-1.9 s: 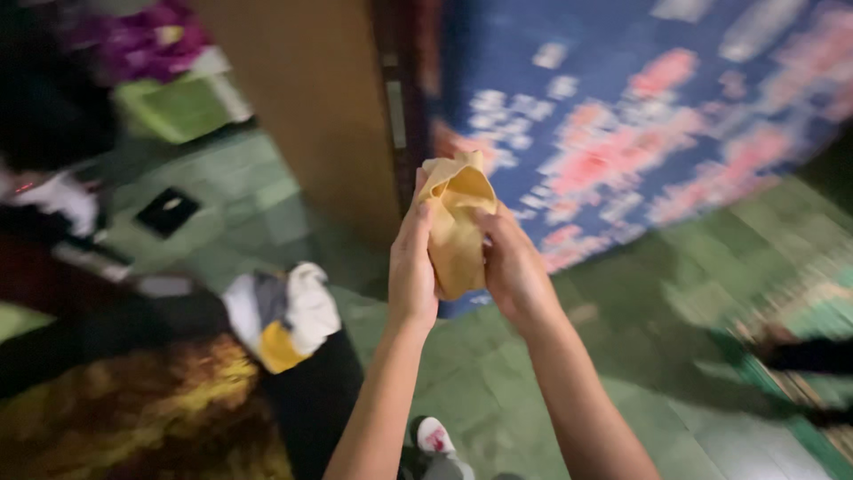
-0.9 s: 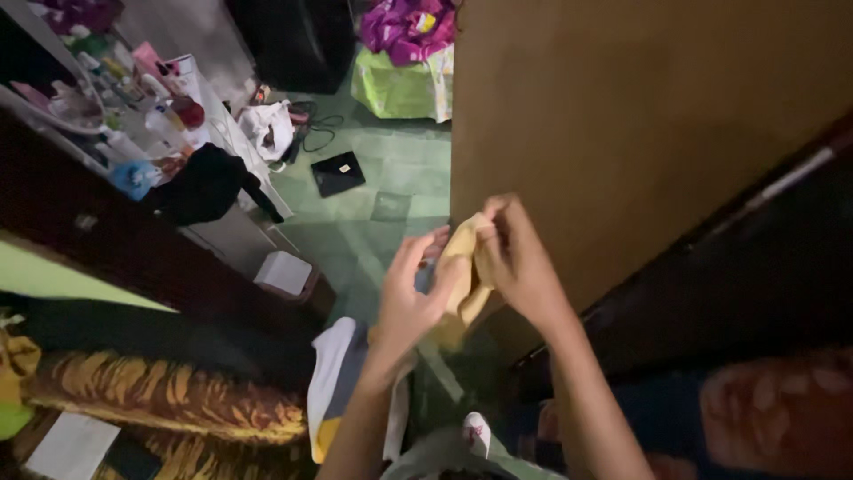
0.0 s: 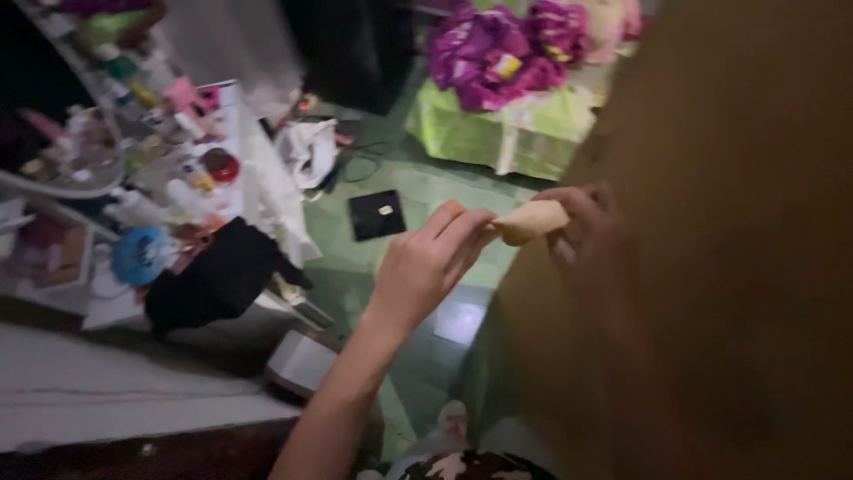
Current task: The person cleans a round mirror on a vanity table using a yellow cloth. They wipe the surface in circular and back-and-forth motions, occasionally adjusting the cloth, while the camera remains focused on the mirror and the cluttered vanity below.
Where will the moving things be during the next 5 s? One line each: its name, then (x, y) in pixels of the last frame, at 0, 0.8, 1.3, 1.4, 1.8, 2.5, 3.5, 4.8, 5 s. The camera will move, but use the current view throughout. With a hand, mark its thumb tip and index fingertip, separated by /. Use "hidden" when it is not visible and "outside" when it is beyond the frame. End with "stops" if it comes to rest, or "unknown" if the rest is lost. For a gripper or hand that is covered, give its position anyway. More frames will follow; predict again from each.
yellow cleaning cloth: (532, 223) (405, 207) (377, 192) (373, 188) (356, 167) (297, 166) (207, 181) (56, 73) (20, 73)
left hand: (485, 239)/(488, 218) (455, 230)/(448, 206) (300, 206)/(324, 198) (282, 203)/(318, 182) (311, 173)/(309, 171) (293, 138)/(290, 146) (152, 163)/(139, 161) outside outside
right hand: (554, 233)/(547, 202) (408, 230)/(401, 233) (381, 174)/(373, 181) (374, 171)/(366, 178) (363, 158)/(353, 168) (354, 133)/(329, 134) (231, 149)/(188, 172) (77, 110)/(47, 74) (19, 112)/(13, 79)

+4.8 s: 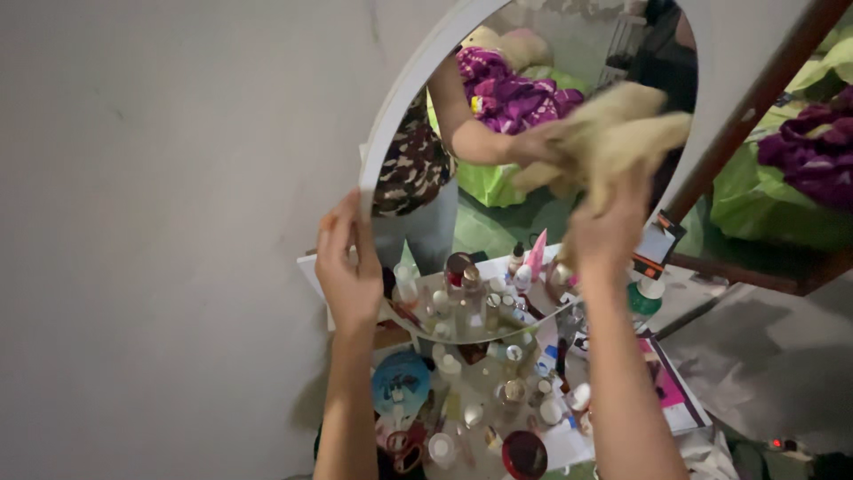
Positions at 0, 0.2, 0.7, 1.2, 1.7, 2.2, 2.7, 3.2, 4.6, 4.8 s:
yellow cleaning cloth: (626, 153) (593, 144) (620, 154) (540, 126) (415, 155) (556, 90) (605, 76) (655, 105) (649, 182) (451, 205)
right hand: (591, 198)/(618, 148) (541, 177)/(580, 144) (592, 176)/(660, 118) (530, 188)/(543, 121) (456, 171)/(419, 140) (531, 120)/(546, 64) (608, 87)/(656, 4) (628, 127)/(706, 75) (637, 203)/(691, 171) (464, 259)/(454, 219)

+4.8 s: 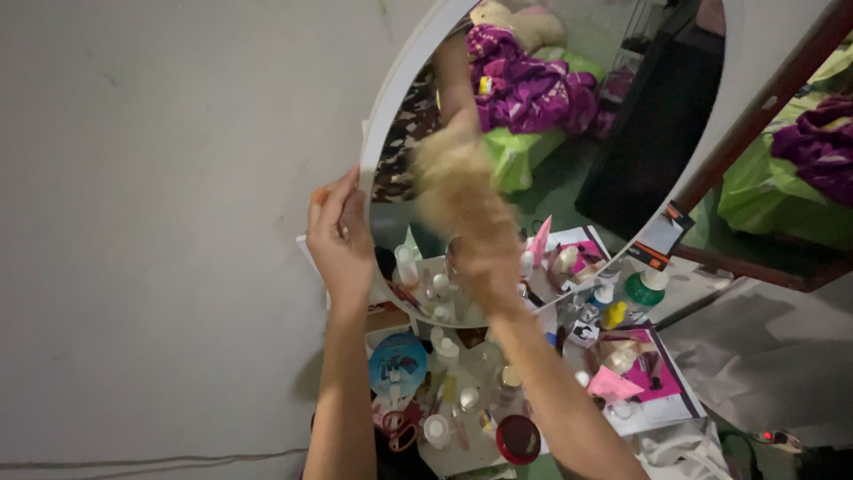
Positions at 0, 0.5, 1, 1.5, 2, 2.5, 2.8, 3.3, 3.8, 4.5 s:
yellow cleaning cloth: (456, 180) (620, 168) (629, 151) (497, 174) (444, 150) (615, 51) (535, 48) (431, 152) (444, 171) (482, 203)
right hand: (465, 237)/(459, 194) (584, 185)/(630, 159) (607, 180)/(649, 155) (504, 223)/(512, 183) (481, 184)/(473, 147) (583, 88)/(632, 29) (532, 96)/(521, 76) (467, 173)/(434, 160) (453, 207)/(448, 178) (482, 241)/(489, 207)

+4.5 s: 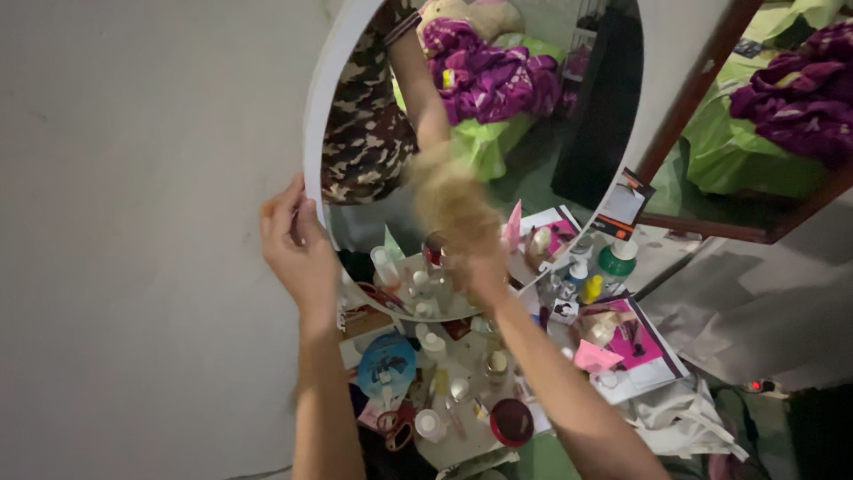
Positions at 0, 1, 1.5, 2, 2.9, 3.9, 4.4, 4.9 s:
yellow cleaning cloth: (450, 200) (599, 176) (425, 220) (383, 257) (522, 211) (500, 226) (599, 235) (557, 211)
left hand: (305, 204)/(301, 177) (306, 208)/(301, 181) (312, 218)/(305, 194) (326, 253)/(315, 229) (343, 259)/(332, 241) stops
right hand: (457, 237)/(457, 203) (576, 203)/(609, 175) (445, 241)/(421, 215) (403, 264)/(390, 249) (531, 244)/(532, 233) (499, 258)/(514, 242) (584, 233)/(611, 229) (551, 257)/(556, 237)

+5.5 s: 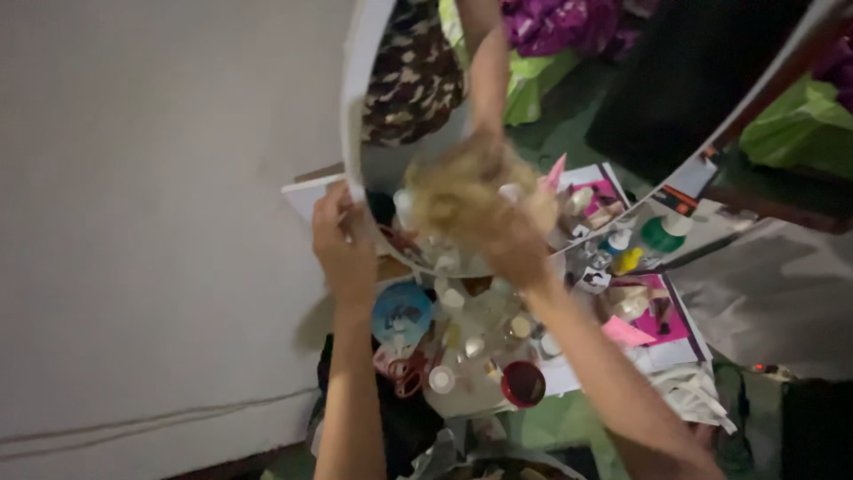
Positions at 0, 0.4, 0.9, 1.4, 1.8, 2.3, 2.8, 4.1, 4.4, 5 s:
yellow cleaning cloth: (467, 207) (439, 228) (423, 191) (416, 170) (451, 247) (476, 252) (502, 173) (469, 261) (648, 186) (625, 198)
left hand: (357, 207)/(347, 185) (351, 212)/(345, 181) (349, 207)/(344, 176) (352, 199)/(346, 177) (355, 201)/(346, 177) (354, 198)/(346, 176) (361, 197)/(349, 178) (378, 200)/(363, 175) (376, 200)/(360, 174) (373, 198)/(354, 174)
right hand: (459, 218)/(456, 187) (449, 243)/(420, 236) (429, 222)/(406, 202) (425, 217)/(404, 203) (438, 265)/(415, 254) (473, 277)/(455, 271) (495, 199)/(513, 169) (509, 237)/(493, 236) (643, 183)/(666, 177) (628, 198)/(636, 186)

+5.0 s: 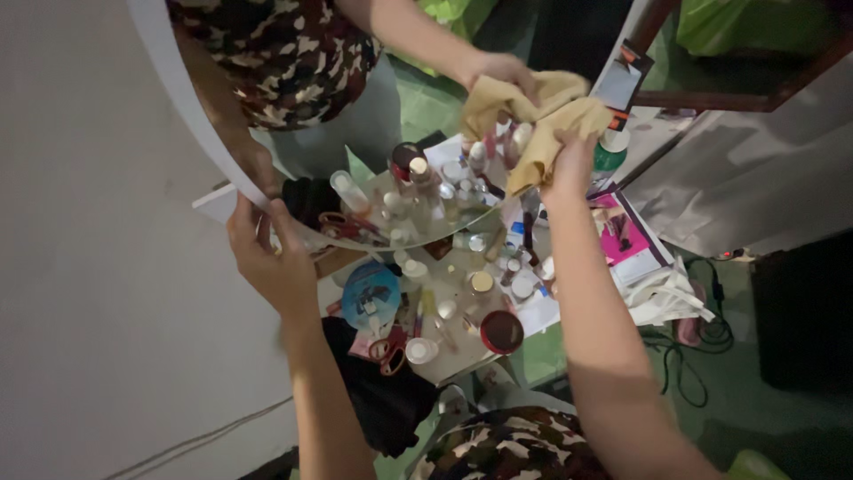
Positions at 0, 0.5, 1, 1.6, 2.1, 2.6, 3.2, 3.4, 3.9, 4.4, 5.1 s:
yellow cleaning cloth: (557, 136) (468, 209) (490, 202) (483, 199) (477, 204) (448, 231) (456, 229) (423, 244) (505, 175) (446, 138) outside
left hand: (277, 206)/(248, 185) (275, 203)/(250, 181) (278, 204)/(250, 183) (274, 203)/(250, 182) (272, 202)/(251, 184) (276, 203)/(254, 183) (276, 204)/(252, 185) (272, 203)/(248, 184) (271, 205)/(246, 185) (255, 215)/(242, 195) (250, 219)/(241, 202)
right hand: (560, 135)/(566, 121) (492, 194)/(473, 189) (503, 186)/(486, 176) (493, 175)/(475, 164) (492, 185)/(475, 176) (460, 201)/(444, 197) (460, 193)/(442, 197) (437, 211)/(418, 217) (512, 154)/(506, 146) (443, 167)/(475, 105) (526, 48)/outside

